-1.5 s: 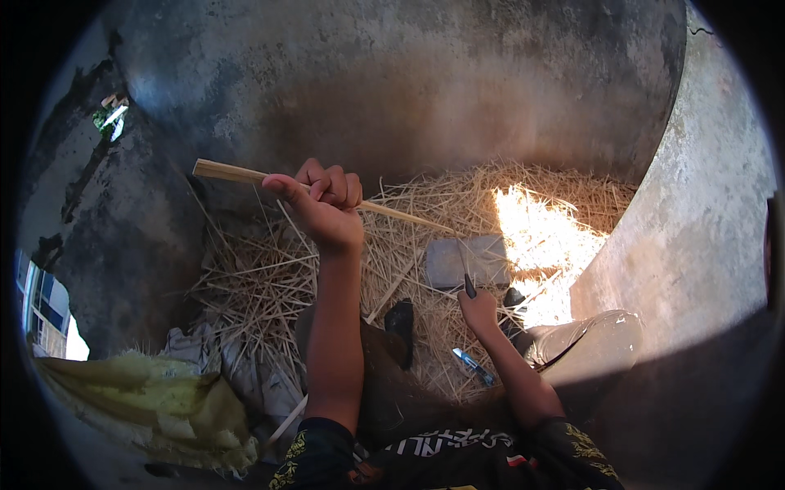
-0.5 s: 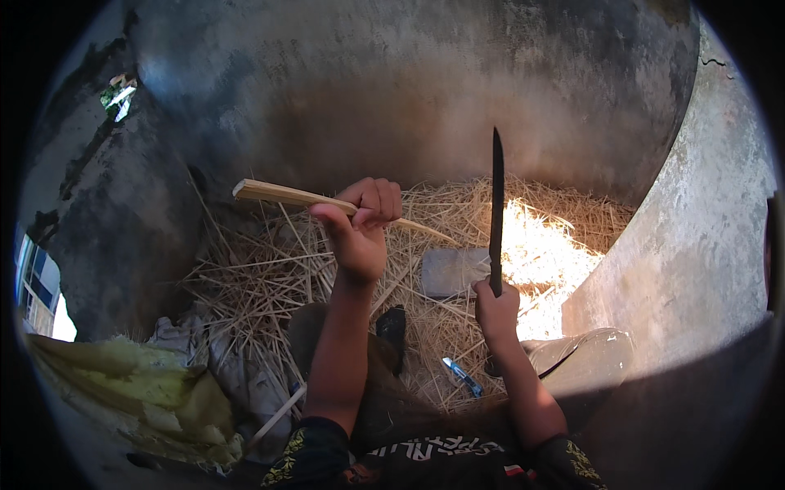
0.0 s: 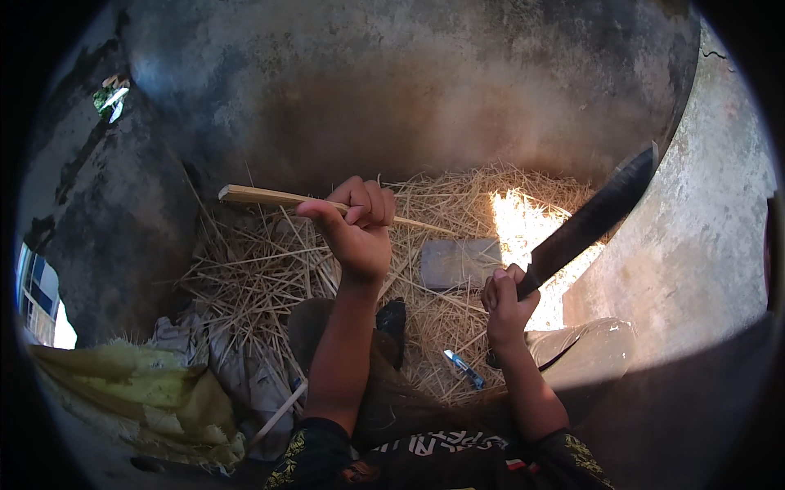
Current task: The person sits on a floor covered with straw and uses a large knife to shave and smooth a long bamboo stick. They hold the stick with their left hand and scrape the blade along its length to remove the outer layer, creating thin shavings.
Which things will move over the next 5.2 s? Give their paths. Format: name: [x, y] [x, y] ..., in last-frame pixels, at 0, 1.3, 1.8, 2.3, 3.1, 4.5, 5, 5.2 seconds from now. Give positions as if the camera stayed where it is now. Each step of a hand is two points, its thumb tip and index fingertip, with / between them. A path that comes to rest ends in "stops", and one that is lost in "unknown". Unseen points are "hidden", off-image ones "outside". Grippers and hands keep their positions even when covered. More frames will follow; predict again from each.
long bamboo stick: [341, 208] [302, 233] [405, 204] [425, 195] [417, 202] [336, 202] [370, 221] [336, 257]
large black knife: [583, 229] [466, 258] [640, 295] [457, 257] [613, 287] [479, 200] [514, 235] [566, 210]
left hand: [288, 214]/[355, 220] [224, 259]/[340, 247] [142, 55]/[303, 117] outside/[324, 93] [207, 8]/[309, 115] [273, 206]/[346, 211] [222, 246]/[300, 233] [152, 335]/[241, 295]
right hand: [496, 279]/[498, 300] [468, 325]/[476, 344] [516, 297]/[520, 323] [482, 324]/[495, 338] [501, 311]/[510, 336] [468, 268]/[475, 281] [492, 270]/[502, 281] [534, 243]/[541, 263]

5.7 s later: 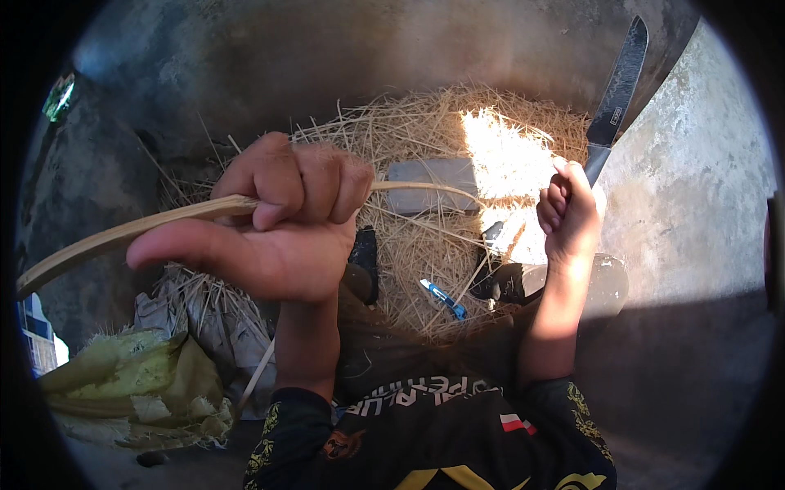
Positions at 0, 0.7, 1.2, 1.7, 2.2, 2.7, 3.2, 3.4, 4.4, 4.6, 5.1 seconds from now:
long bamboo stick: [251, 205] [248, 182] [253, 277] [196, 236] [279, 184] [170, 223] [181, 229] [183, 234] [279, 178] [287, 175] [279, 178]
large black knife: [612, 110] [476, 216] [575, 262] [580, 165] [540, 192] [388, 205] [408, 205] [358, 191] [513, 158] [437, 201] [438, 206]
left hand: [108, 275]/[234, 225] [150, 216]/[271, 186] [89, 443]/[130, 386] [69, 362]/[83, 274] [107, 245]/[183, 210] [123, 265]/[207, 218] [124, 271]/[207, 226] [124, 274]/[209, 232] [113, 225]/[183, 195] stops
right hand: [563, 162]/[568, 194] [469, 262]/[474, 278] [492, 255]/[497, 278] [486, 227]/[499, 258] [434, 250]/[443, 274] [411, 285]/[425, 303] [411, 266]/[421, 285] [383, 251]/[396, 267] [444, 221]/[441, 236] [436, 238]/[439, 254] [438, 232]/[444, 245]

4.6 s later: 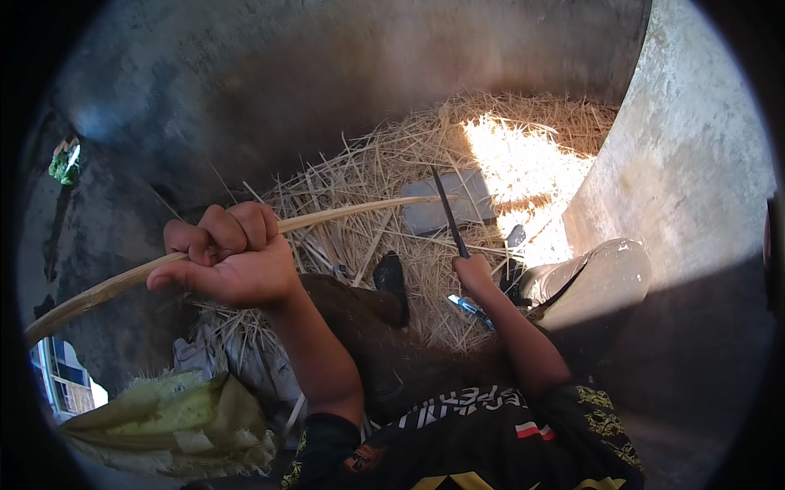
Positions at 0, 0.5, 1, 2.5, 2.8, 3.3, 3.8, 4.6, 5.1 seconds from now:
long bamboo stick: [287, 225] [279, 230] [275, 229] [274, 229] [264, 217] [249, 225] [229, 214] [329, 138] [319, 146]
large black knife: [450, 218] [451, 223] [481, 163] [468, 166] [440, 209] [449, 166] [444, 210] [439, 222] [453, 88]
left hand: [146, 287]/[202, 254] [141, 288]/[200, 257] [141, 285]/[198, 256] [139, 278]/[196, 266] [139, 257]/[194, 243] [147, 267]/[198, 239] [115, 264]/[174, 219] outside/[289, 7] [226, 3]/[268, 19]
right hand: [455, 254]/[460, 270] [455, 249]/[464, 260] [466, 233]/[467, 244] [468, 223]/[473, 239] [449, 250]/[457, 260] [460, 220]/[468, 233] [452, 255]/[461, 258] [456, 259]/[462, 263] [441, 161]/[460, 173]

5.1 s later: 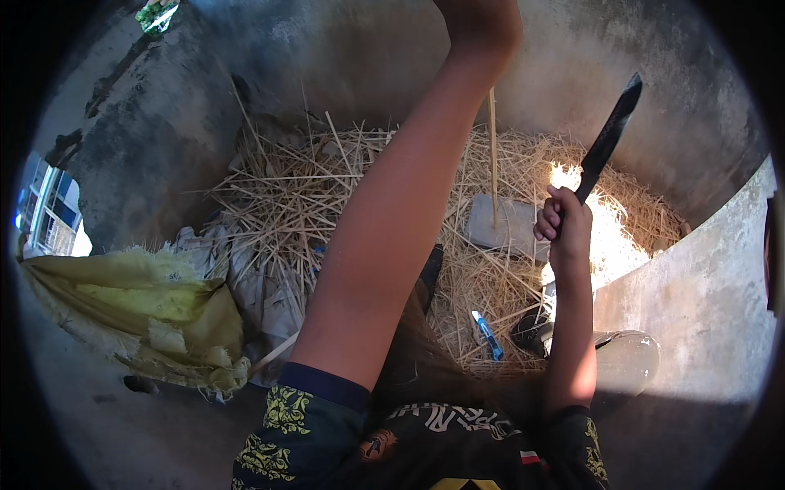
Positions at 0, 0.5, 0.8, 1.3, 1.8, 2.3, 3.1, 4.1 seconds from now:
long bamboo stick: [493, 122] [500, 108] [499, 108] [489, 115] [491, 114] [508, 114] [523, 94] [328, 236]
large black knife: [605, 145] [506, 242] [553, 162] [505, 246] [632, 132] [516, 248] [512, 267] [552, 300]
blue utility knife: [488, 336] [488, 336] [488, 336] [488, 336] [488, 336] [488, 336] [488, 336] [442, 283]
left hand: outside outside outside outside outside outside [529, 8]/[524, 1] [293, 254]/[294, 252]
right hand: [563, 195]/[573, 215] [498, 287]/[509, 292] [531, 220]/[540, 237] [505, 284]/[508, 292] [564, 179]/[562, 202] [512, 281]/[519, 288] [490, 326]/[493, 322] [433, 231]/[407, 226]

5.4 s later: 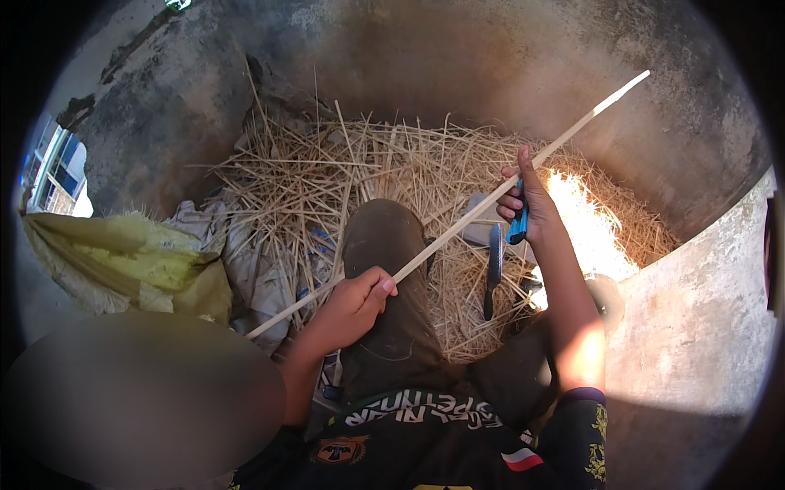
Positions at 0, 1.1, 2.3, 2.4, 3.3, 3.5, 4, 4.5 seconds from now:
long bamboo stick: [472, 214] [502, 120] [549, 120] [555, 125] [549, 145] [598, 158] [544, 152] [556, 183]
blue utility knife: [519, 214] [487, 219] [540, 203] [547, 200] [571, 191] [573, 182] [555, 227] [601, 157]
left hand: [386, 282]/[389, 293] [447, 250]/[456, 256] [463, 270]/[458, 297] [468, 274]/[458, 301] [457, 285]/[446, 316] [496, 283]/[482, 316] [493, 260]/[488, 300] [494, 298]/[483, 334]
right hand: [517, 151]/[505, 173] [478, 178]/[489, 197] [530, 169]/[532, 188] [542, 165]/[542, 181] [551, 184]/[557, 181] [545, 179]/[549, 186] [540, 188]/[547, 204] [587, 155]/[592, 163]

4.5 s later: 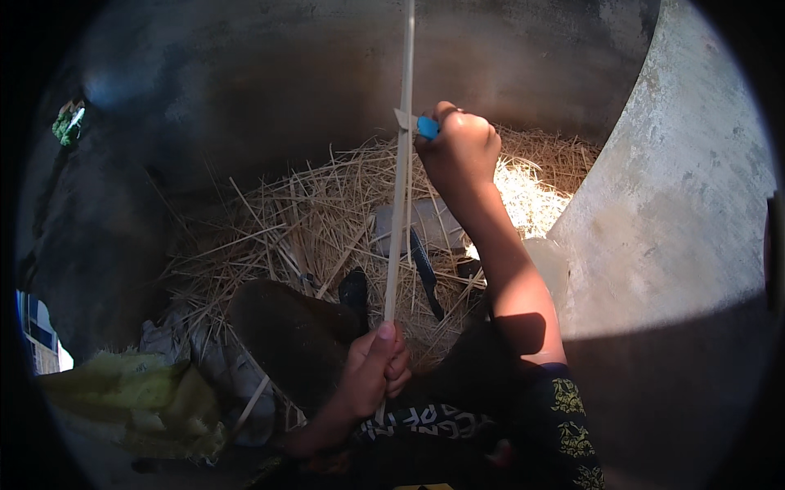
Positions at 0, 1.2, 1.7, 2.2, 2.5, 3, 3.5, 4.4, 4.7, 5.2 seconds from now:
long bamboo stick: [401, 178] [426, 178] [434, 192] [452, 196] [462, 197] [497, 212] [500, 212] [487, 179] [506, 185] [501, 189]
blue utility knife: [427, 127] [496, 150] [499, 157] [524, 140] [530, 150] [579, 140] [611, 132] [559, 125] [576, 133] [565, 134]
left hand: [383, 318]/[392, 354] [340, 370]/[342, 392] [344, 373]/[345, 395] [365, 337]/[368, 356] [379, 327]/[383, 346] [389, 329]/[386, 351] [381, 334]/[371, 357] [385, 326]/[377, 347] [390, 329]/[380, 350] [383, 325]/[373, 348]
right hand: [430, 129]/[439, 134] [459, 127]/[460, 135] [472, 141]/[472, 143] [505, 123]/[501, 124] [508, 128]/[507, 127] [560, 116]/[556, 110] [600, 138]/[602, 132] [550, 123]/[556, 123] [559, 130]/[565, 130] [562, 141]/[562, 128]

